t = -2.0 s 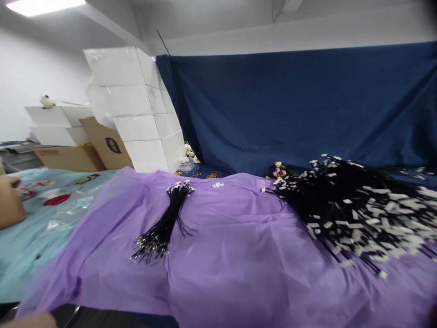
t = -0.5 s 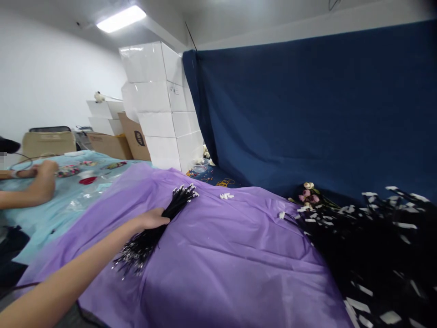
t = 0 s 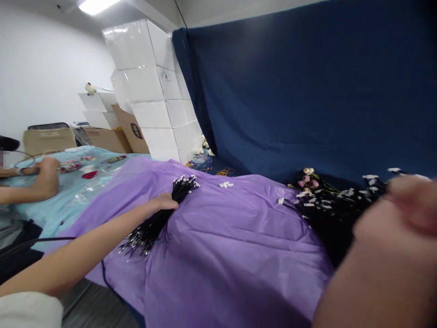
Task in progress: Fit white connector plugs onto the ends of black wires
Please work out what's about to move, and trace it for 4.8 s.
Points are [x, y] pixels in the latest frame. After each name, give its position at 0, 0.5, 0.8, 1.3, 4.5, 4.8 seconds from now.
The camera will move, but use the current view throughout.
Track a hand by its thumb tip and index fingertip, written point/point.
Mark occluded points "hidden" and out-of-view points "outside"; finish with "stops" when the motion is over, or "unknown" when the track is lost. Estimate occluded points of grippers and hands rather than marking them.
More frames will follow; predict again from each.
large bundle of black wires with white plugs: [162, 215] [148, 198] [139, 186] hidden hidden [147, 203]

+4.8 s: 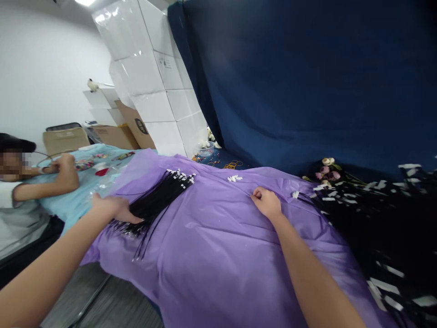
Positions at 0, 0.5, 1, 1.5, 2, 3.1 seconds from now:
left hand: [143, 217]/[126, 214] [125, 218]/[133, 220] [145, 204]/[149, 202] [173, 216]/[167, 201] unknown

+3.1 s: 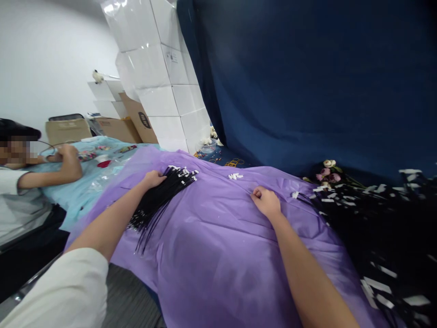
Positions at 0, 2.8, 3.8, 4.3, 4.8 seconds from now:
black wire harness with a white end connector: hidden hidden [305, 177] [309, 163] [308, 162]
small white connector plug: hidden hidden [289, 176] [289, 137] [296, 126]

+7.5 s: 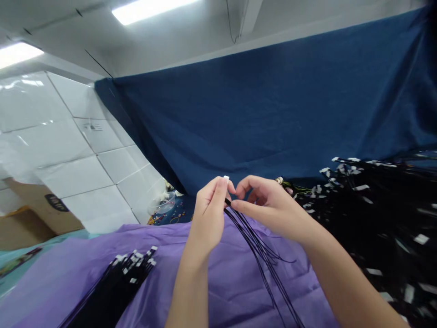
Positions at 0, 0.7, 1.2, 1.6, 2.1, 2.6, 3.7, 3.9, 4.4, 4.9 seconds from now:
black wire harness with a white end connector: [253, 241] [249, 236] [228, 228] [232, 229] [236, 233] [242, 231] [240, 252] stops
small white connector plug: [226, 179] [226, 180] [204, 177] [207, 178] [218, 183] [223, 182] [224, 187] [225, 188] [223, 187] [226, 190]
left hand: [225, 177]/[233, 195] [226, 178]/[233, 194] [206, 176]/[211, 189] [209, 177]/[214, 191] [219, 180]/[222, 189] [224, 180]/[229, 190] [227, 180]/[235, 190] [227, 179]/[236, 191] [222, 178]/[233, 189] [227, 180]/[233, 194]
right hand: [234, 202]/[237, 201] [234, 200]/[239, 208] [252, 200]/[253, 205] [252, 189]/[255, 196] [275, 157]/[271, 155] [296, 157]/[299, 162] [252, 180]/[262, 190] [252, 181]/[262, 191] [249, 185]/[261, 194] [251, 181]/[261, 190]

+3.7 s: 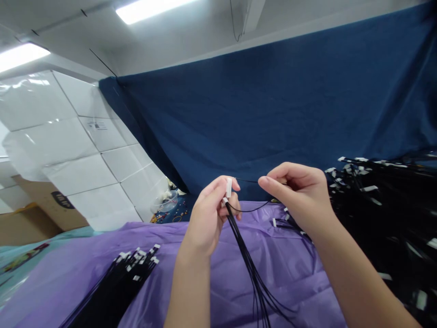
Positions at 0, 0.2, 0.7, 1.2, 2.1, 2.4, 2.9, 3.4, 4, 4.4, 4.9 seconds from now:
black wire harness with a white end connector: [245, 253] [246, 253] [245, 252] [244, 251] [254, 247] [254, 249] [256, 251] [256, 241] [257, 236] [256, 236] [252, 239]
small white connector plug: [229, 187] [230, 188] [228, 186] [230, 190] [243, 187] [245, 187] [247, 187] [232, 185] [227, 184] [230, 183] [231, 180]
left hand: [232, 179]/[240, 190] [231, 178]/[240, 191] [227, 177]/[237, 189] [232, 179]/[238, 194] [244, 184]/[243, 202] [247, 186]/[246, 205] [248, 184]/[247, 204] [233, 177]/[238, 190] [228, 176]/[232, 186] [232, 178]/[236, 188] [233, 177]/[236, 188]
right hand: [258, 180]/[268, 190] [257, 181]/[268, 191] [255, 184]/[266, 194] [257, 181]/[267, 190] [252, 186]/[250, 192] [254, 187]/[254, 193] [253, 186]/[252, 192] [261, 181]/[258, 176] [242, 207]/[241, 211] [244, 208]/[241, 214] [245, 201]/[247, 210]

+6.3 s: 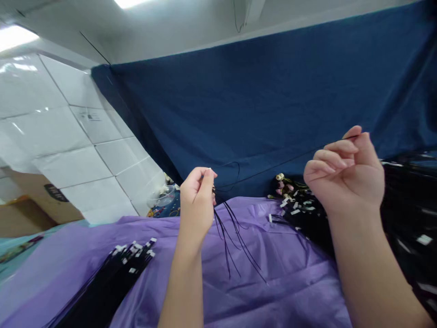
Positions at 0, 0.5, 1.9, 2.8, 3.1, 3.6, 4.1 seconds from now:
black wire harness with a white end connector: [231, 224] [244, 227] [249, 229] [250, 231] [244, 228] [244, 230] [238, 239]
small white connector plug: [210, 171] [224, 176] [242, 181] [243, 181] [224, 178] [211, 173] [215, 174]
left hand: [213, 168]/[216, 178] [225, 170]/[229, 181] [244, 181]/[252, 189] [244, 180]/[250, 189] [226, 170]/[230, 180] [210, 167]/[214, 172] [214, 169]/[217, 172]
right hand: [359, 129]/[355, 132] [266, 167]/[265, 160] [246, 187]/[259, 179] [249, 184]/[256, 177] [258, 169]/[257, 172] [246, 177]/[248, 190] [230, 206]/[243, 220]

